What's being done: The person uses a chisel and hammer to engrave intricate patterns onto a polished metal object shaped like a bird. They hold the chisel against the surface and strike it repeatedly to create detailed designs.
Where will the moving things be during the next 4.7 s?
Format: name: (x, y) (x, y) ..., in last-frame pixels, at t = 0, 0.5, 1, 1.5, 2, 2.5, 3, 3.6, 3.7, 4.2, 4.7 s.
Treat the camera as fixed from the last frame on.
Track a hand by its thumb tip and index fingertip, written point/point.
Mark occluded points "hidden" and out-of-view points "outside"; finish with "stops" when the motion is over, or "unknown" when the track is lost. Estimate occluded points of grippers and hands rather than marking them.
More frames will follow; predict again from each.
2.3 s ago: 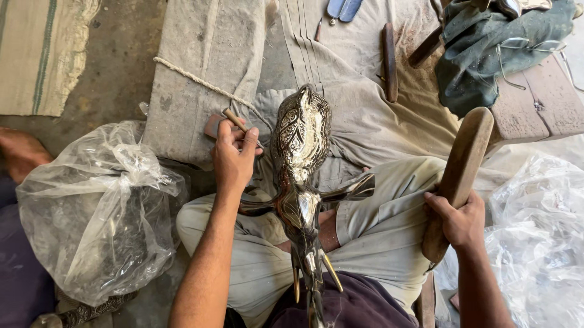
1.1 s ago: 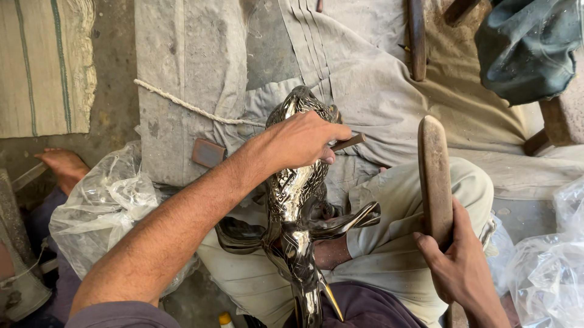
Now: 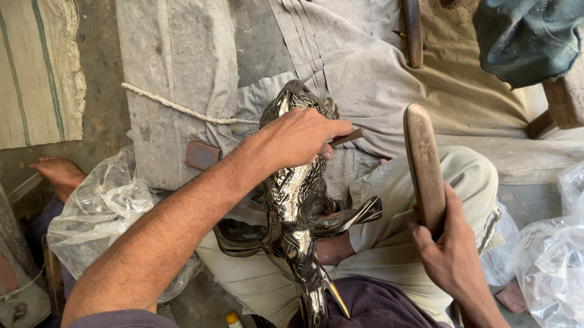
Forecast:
small metal chisel: (340, 140) (341, 141) (340, 140) (341, 135) (343, 141) (341, 135) (342, 139) (340, 132) (338, 130) stops
flat wooden mallet stick: (429, 190) (412, 190) (426, 189) (436, 170) (419, 185) (429, 171) (422, 184) (428, 177) (444, 164) (444, 152) (462, 141)
left hand: (326, 151)/(337, 135) (329, 152)/(338, 136) (331, 153)/(339, 136) (333, 153)/(334, 135) (333, 153)/(339, 137) (338, 151)/(336, 132) (336, 152)/(337, 137) (336, 148)/(339, 128) stops
right hand: (416, 225)/(441, 180) (413, 224)/(434, 175) (419, 224)/(441, 176) (420, 215)/(443, 170) (415, 220)/(437, 170) (416, 215)/(436, 167) (422, 212)/(442, 165) (433, 204)/(450, 158) (434, 198)/(454, 153) (427, 195)/(448, 160) (440, 184)/(465, 143)

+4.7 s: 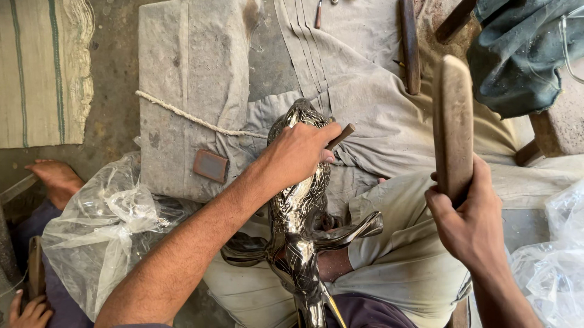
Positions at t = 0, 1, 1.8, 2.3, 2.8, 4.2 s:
small metal chisel: (336, 140) (331, 140) (329, 139) (332, 139) (330, 136) (290, 148)
flat wooden mallet stick: (454, 153) (425, 165) (422, 162) (422, 166) (431, 155) (338, 107)
left hand: (335, 158)/(332, 139) (333, 157)/(329, 141) (332, 157)/(327, 140) (336, 155)/(327, 137) (337, 153)/(326, 141) (307, 152)/(293, 156)
right hand: (435, 193)/(457, 155) (426, 191)/(439, 145) (425, 185)/(434, 140) (428, 193)/(437, 150) (436, 169)/(448, 118) (351, 123)/(348, 97)

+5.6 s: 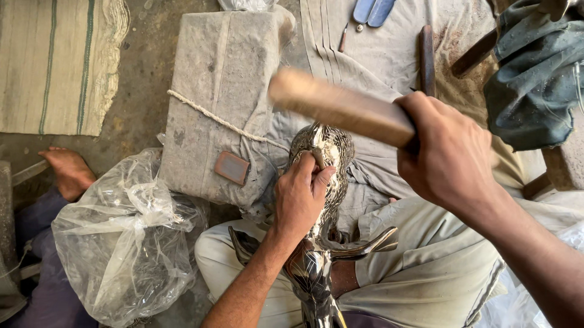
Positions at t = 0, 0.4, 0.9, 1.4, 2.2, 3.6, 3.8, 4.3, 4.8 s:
small metal chisel: (318, 160) (319, 156) (325, 159) (326, 156) (329, 157) (297, 158) (220, 209) (185, 269) (193, 289)
flat wooden mallet stick: (392, 125) (396, 123) (403, 125) (401, 114) (407, 135) (449, 156) (542, 203) (490, 300) outside
left hand: (333, 169)/(319, 169) (334, 168)/(320, 167) (338, 169)/(322, 166) (338, 170)/(324, 164) (341, 170)/(327, 162) (311, 170)/(304, 170) (238, 212)/(232, 207) (199, 267)/(191, 262) (210, 288)/(201, 281)
right hand: (405, 140)/(404, 112) (407, 138)/(401, 121) (410, 139)/(411, 114) (413, 140)/(409, 122) (423, 142)/(418, 129) (452, 178)/(462, 149) (506, 235)/(534, 223) (473, 301)/(497, 286) (449, 267)/(449, 250)

